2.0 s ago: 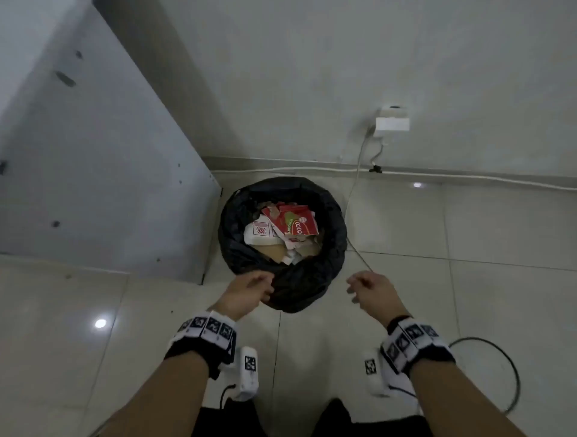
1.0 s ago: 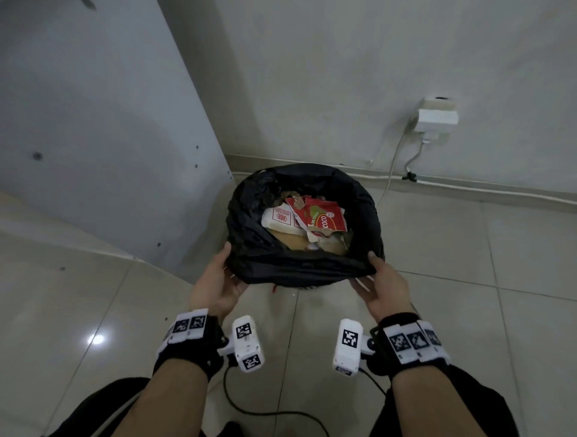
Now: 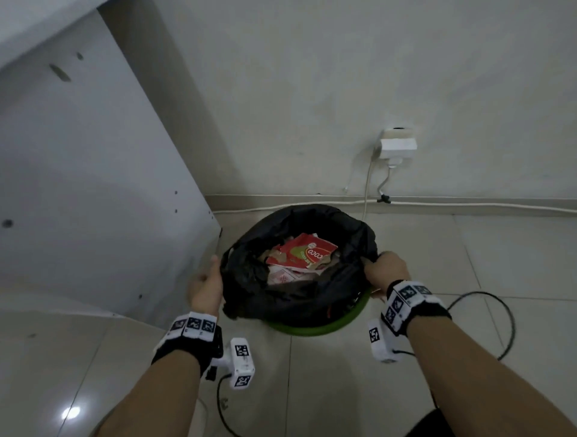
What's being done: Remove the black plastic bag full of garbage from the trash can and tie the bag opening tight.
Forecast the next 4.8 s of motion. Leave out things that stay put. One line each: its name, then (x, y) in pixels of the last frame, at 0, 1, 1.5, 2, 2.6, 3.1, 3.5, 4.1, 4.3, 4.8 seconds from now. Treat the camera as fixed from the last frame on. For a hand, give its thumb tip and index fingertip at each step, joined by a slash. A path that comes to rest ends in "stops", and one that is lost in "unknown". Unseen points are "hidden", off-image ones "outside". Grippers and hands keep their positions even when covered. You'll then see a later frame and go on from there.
black garbage bag with red drawstring: (299, 266) (303, 279) (299, 274) (286, 247) (281, 234) (284, 239) (286, 243) (283, 241) (277, 249) (259, 259)
left hand: (211, 252)/(221, 278) (257, 242)/(258, 246) (260, 244)/(257, 245) (199, 203)/(200, 209) (130, 138)/(130, 159) (144, 119)/(151, 149) (161, 122)/(164, 133) (174, 162)/(203, 155) (187, 156)/(180, 181) outside
right hand: (361, 261)/(369, 276) (357, 265)/(355, 260) (349, 260)/(350, 261) (406, 155)/(399, 161) (450, 149)/(436, 150) (430, 175)/(421, 169) (483, 161)/(517, 183) (381, 75)/(374, 49) (331, 132)/(319, 125) (311, 2)/(305, 33)

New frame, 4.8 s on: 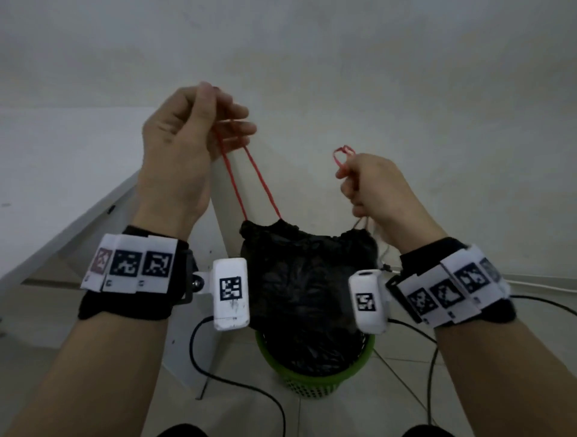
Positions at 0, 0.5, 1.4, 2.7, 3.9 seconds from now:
black garbage bag with red drawstring: (307, 296) (296, 316) (322, 320) (319, 318) (304, 311)
left hand: (209, 91)/(231, 102) (263, 182)/(270, 171) (287, 226)/(294, 218) (329, 229)/(332, 226) (296, 278)/(284, 229)
right hand: (340, 161)/(337, 174) (285, 244)/(283, 256) (351, 249)/(349, 258) (333, 235)/(321, 234) (316, 270)/(314, 265)

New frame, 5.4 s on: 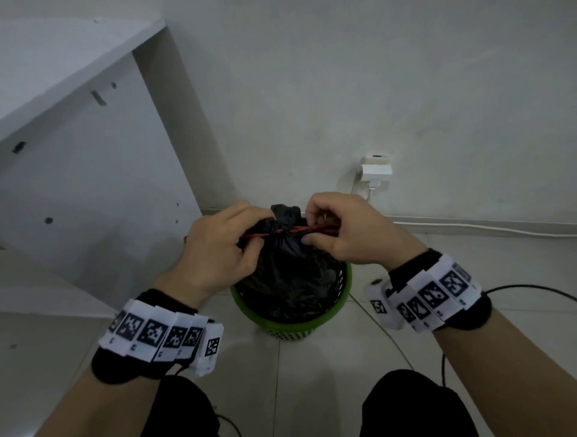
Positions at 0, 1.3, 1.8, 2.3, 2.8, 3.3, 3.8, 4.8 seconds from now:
black garbage bag with red drawstring: (290, 270) (279, 276) (287, 282) (289, 287) (284, 286) (295, 294) (296, 291) (288, 289)
left hand: (258, 233)/(274, 217) (265, 222)/(270, 232) (275, 251)/(280, 242) (281, 266)/(283, 254) (263, 262)/(250, 279) (289, 269)/(296, 271) (284, 274)/(304, 274) (272, 270)/(270, 253)
right hand: (303, 238)/(314, 226) (284, 256)/(283, 226) (288, 242)/(290, 228) (290, 252)/(290, 242) (290, 262)/(290, 259) (288, 277)/(284, 274) (307, 263)/(313, 285) (294, 272)/(288, 273)

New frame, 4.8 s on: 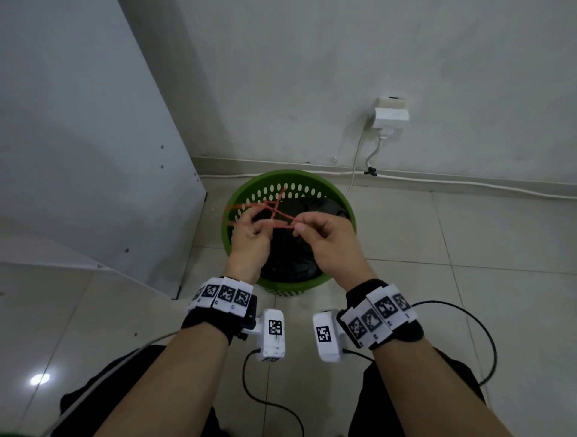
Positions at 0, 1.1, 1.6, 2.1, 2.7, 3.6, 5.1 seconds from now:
black garbage bag with red drawstring: (288, 243) (290, 245) (295, 244) (295, 241) (299, 238) (299, 245) (296, 245)
left hand: (271, 223)/(269, 204) (286, 232)/(292, 224) (295, 237)/(296, 233) (246, 218)/(229, 247) (286, 257)/(271, 235) (278, 214)/(289, 217) (285, 241)/(295, 243)
right hand: (296, 225)/(290, 226) (297, 237)/(290, 246) (307, 222)/(298, 223) (324, 223)/(322, 214) (349, 201)/(343, 194) (316, 223)/(311, 220) (286, 229)/(288, 225)

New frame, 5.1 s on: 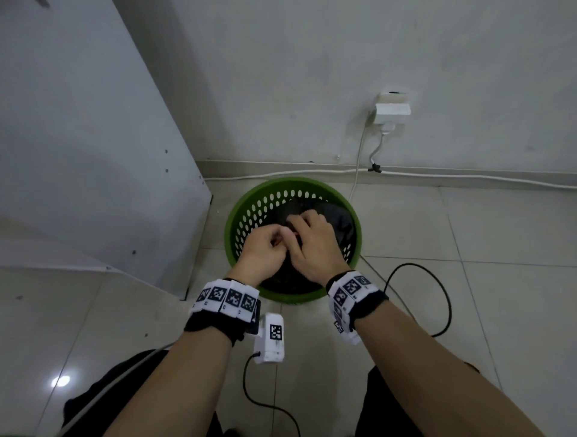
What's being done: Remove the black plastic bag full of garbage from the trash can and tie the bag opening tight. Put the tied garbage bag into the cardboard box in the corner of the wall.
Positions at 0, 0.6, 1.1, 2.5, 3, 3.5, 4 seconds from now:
black garbage bag with red drawstring: (298, 243) (289, 259) (281, 223) hidden hidden hidden hidden
left hand: (287, 239)/(296, 241) (233, 262)/(234, 269) (231, 260)/(234, 270) unknown
right hand: (287, 227)/(289, 223) (281, 229)/(286, 234) (301, 119)/(319, 135) unknown

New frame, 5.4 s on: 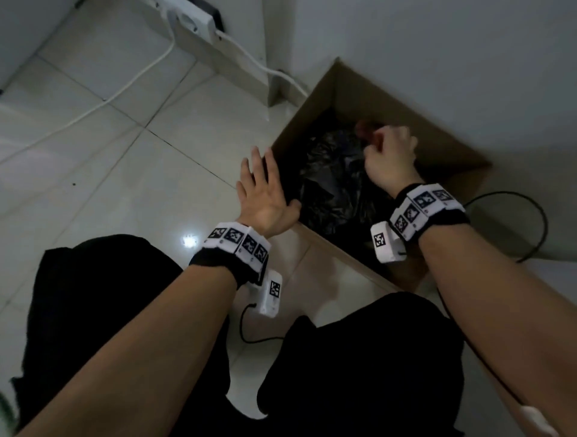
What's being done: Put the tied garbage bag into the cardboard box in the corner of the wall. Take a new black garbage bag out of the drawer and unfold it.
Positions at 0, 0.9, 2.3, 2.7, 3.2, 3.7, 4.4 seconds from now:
black garbage bag with red drawstring: (338, 185) (396, 184) hidden hidden hidden hidden hidden
left hand: (299, 202)/(268, 150) (268, 295)/(246, 254) unknown
right hand: (371, 148)/(372, 144) (435, 208)/(439, 216) unknown

